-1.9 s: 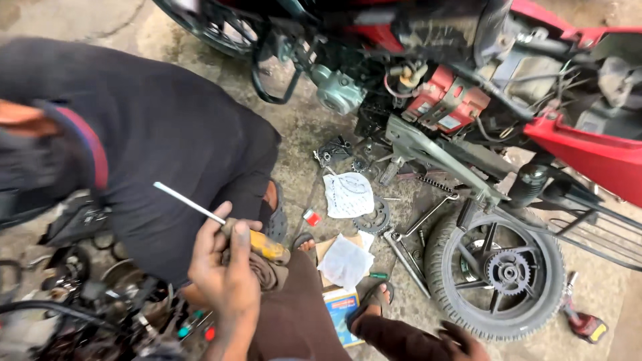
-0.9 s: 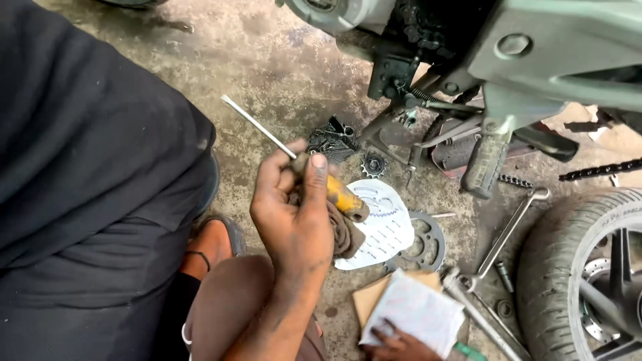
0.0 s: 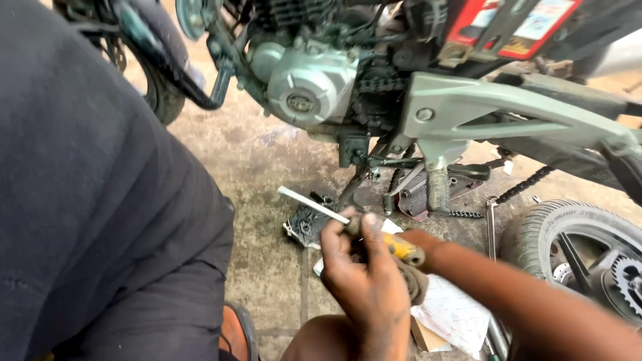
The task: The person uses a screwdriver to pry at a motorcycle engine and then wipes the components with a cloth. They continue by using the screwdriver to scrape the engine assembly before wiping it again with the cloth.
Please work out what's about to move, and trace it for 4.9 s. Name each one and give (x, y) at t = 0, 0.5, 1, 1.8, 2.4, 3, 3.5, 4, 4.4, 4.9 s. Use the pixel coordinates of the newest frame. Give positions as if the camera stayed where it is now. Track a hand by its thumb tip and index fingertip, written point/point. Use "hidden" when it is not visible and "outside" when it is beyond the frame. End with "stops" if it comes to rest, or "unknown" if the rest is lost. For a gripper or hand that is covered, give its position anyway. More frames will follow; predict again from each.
yellow-handled flat screwdriver: (361, 228) (345, 232) (343, 232) (500, 197) (415, 198) (428, 176) (423, 98) (407, 98) (405, 98) (404, 114)
dirty brown cloth: (413, 281) (389, 300) (381, 278) (520, 244) (452, 239) (466, 224) hidden hidden hidden hidden
black drive chain: (502, 199) (502, 199) (519, 178) (598, 176) (544, 185) (577, 155) (604, 161) (604, 145) (585, 151) (555, 161)
left hand: (366, 219)/(352, 213) (354, 227)/(343, 214) (347, 226)/(331, 217) (516, 188)/(483, 171) (431, 192)/(402, 183) (444, 168)/(423, 160) (436, 93)/(418, 87) (420, 89)/(402, 87) (420, 92)/(403, 95) (420, 122)/(410, 119)
right hand: (385, 261)/(387, 255) (487, 245)/(486, 235) (476, 206)/(478, 200) (498, 189)/(497, 191) (420, 173)/(415, 171) (483, 179)/(489, 168) (482, 174)/(481, 161) (482, 175)/(481, 160) (476, 179)/(477, 172) (488, 200)/(491, 190)

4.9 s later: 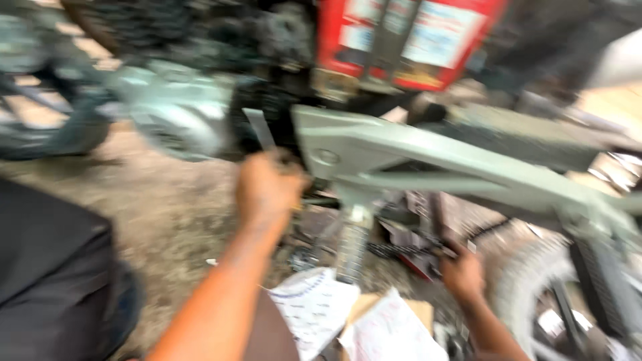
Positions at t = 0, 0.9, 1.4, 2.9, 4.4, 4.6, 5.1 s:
yellow-handled flat screwdriver: (278, 160) (240, 176) (237, 173) (231, 186) (224, 200) (224, 201) (213, 199)
black drive chain: (431, 249) (483, 235) (426, 240) (391, 253) (382, 248) (377, 253) (397, 248)
left hand: (299, 170)/(289, 165) (260, 157)/(253, 158) (255, 158)/(251, 158) (257, 173)/(249, 173) (256, 187)/(249, 182) (253, 187)/(247, 180) (245, 183)/(232, 162)
right hand: (440, 249)/(447, 236) (376, 238)/(378, 223) (438, 254)/(432, 240) (398, 252)/(407, 229) (395, 257)/(385, 238) (393, 268)/(386, 245) (447, 262)/(451, 247)

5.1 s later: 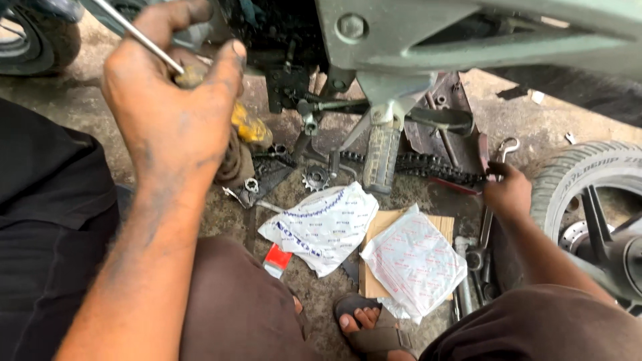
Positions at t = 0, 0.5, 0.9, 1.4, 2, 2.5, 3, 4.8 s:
yellow-handled flat screwdriver: (192, 77) (196, 80) (183, 89) (165, 80) (172, 81) (184, 68) (186, 67) (150, 89)
dirty brown cloth: (234, 163) (236, 165) (224, 170) (211, 165) (210, 169) (223, 158) (224, 158) (197, 201)
black drive chain: (426, 165) (423, 166) (417, 172) (414, 171) (342, 164) (390, 169) (399, 187) (422, 156)
left hand: (233, 54)/(207, 17) (238, 61)/(217, 31) (218, 62)/(199, 39) (199, 60)/(180, 37) (205, 57)/(191, 41) (216, 50)/(191, 45) (225, 47)/(201, 49) (215, 34)/(199, 17)
right hand: (485, 177)/(491, 160) (452, 156)/(455, 155) (481, 147)/(489, 164) (463, 180)/(469, 165) (393, 124)/(403, 101) (434, 143)/(441, 143) (423, 193)/(446, 179) (411, 151)/(412, 166)

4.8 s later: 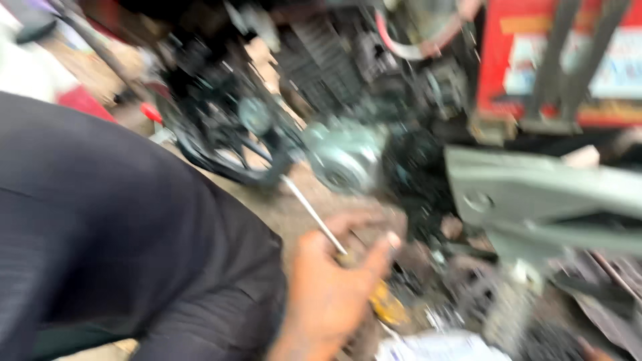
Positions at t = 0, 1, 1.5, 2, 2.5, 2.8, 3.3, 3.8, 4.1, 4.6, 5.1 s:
yellow-handled flat screwdriver: (348, 261) (333, 277) (301, 272) (276, 284) (372, 282) (367, 237) (366, 217) (401, 257) (369, 264) (401, 280) (443, 278)
dirty brown cloth: (359, 336) (359, 342) (329, 338) (307, 337) outside (366, 347) (428, 277) (448, 235) (427, 282) (445, 270) (466, 259)
black drive chain: (552, 341) (516, 289) (466, 281) (456, 255) (394, 256) stops
left hand: (390, 240)/(380, 223) (376, 257)/(366, 236) (345, 251)/(336, 233) (318, 258)/(305, 236) (394, 275)/(384, 279) (402, 279)/(378, 280) (342, 202)/(364, 191) (389, 228)/(414, 245) (348, 223)/(368, 238) (388, 239)/(422, 267) (455, 253)/(482, 269)
right hand: (553, 315)/(555, 333) (515, 297)/(523, 291) (537, 319)/(539, 317) (477, 271)/(479, 258) (505, 341)/(504, 330) outside/(530, 346) (432, 303)/(434, 257) (455, 255)/(452, 200) (425, 277)/(425, 257) (450, 264)/(459, 237) (469, 236)/(466, 232)

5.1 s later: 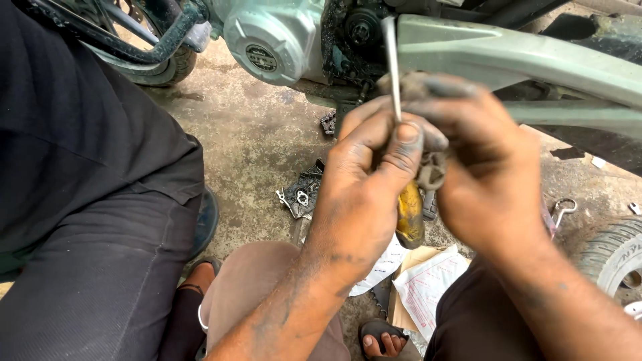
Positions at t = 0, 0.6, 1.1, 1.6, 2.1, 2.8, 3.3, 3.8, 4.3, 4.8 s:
yellow-handled flat screwdriver: (403, 160) (366, 147) (359, 161) (211, 153) (145, 170) (143, 169) (142, 175) (151, 173) (158, 168) (169, 149)
dirty brown cloth: (426, 140) (402, 129) (399, 157) (231, 145) (178, 154) (181, 159) (181, 165) (181, 164) (190, 151) (197, 146)
white wrapper with blue print: (381, 266) (381, 266) (381, 266) (381, 266) (381, 266) (381, 266) (319, 253) (280, 163) (298, 150) (301, 149)
left hand: (422, 130)/(442, 149) (379, 121)/(400, 121) (351, 111)/(377, 115) (173, 113)/(198, 112) (95, 133)/(130, 129) (102, 125)/(141, 124) (92, 131)/(131, 122) (107, 126)/(147, 123) (117, 123)/(150, 119) (140, 112)/(170, 108)
right hand: (429, 117)/(427, 112) (423, 138)/(412, 95) (413, 129)/(420, 140) (280, 200)/(284, 187) (230, 177)/(207, 176) (250, 239)/(255, 224) (358, 211)/(384, 204) (329, 180)/(334, 176) (319, 186)/(340, 167) (307, 194)/(322, 176)

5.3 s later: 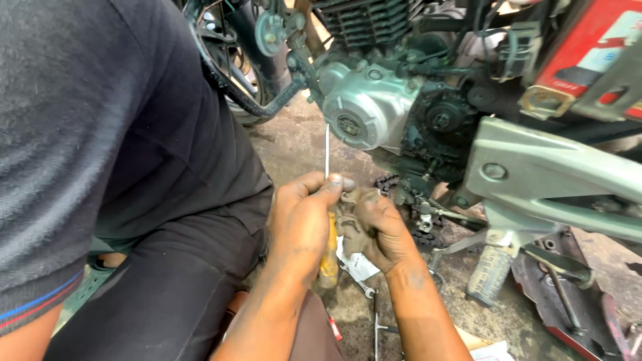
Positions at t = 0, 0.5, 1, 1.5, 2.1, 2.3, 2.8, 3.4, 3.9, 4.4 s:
yellow-handled flat screwdriver: (329, 216) (423, 182) (430, 175) (427, 142) (430, 145) (426, 141) (407, 121) (406, 133) (405, 122) (404, 123)
dirty brown cloth: (353, 221) (447, 152) (433, 229) (402, 155) (411, 181) (408, 182) (380, 148) (364, 121) (380, 142) (375, 144)
left hand: (338, 178)/(351, 184) (448, 140)/(463, 130) (418, 124)/(416, 138) (418, 143)/(408, 131) (415, 147)/(418, 143) (413, 143)/(415, 138) (381, 117)/(384, 108) (379, 112)/(380, 102) (374, 107)/(376, 97) (369, 110)/(373, 100)
right hand: (363, 200)/(353, 197) (434, 145)/(434, 144) (429, 196)/(428, 158) (423, 149)/(435, 128) (426, 150)/(430, 132) (427, 147)/(425, 129) (408, 126)/(406, 112) (403, 132)/(394, 122) (405, 123)/(405, 110) (403, 127)/(397, 111)

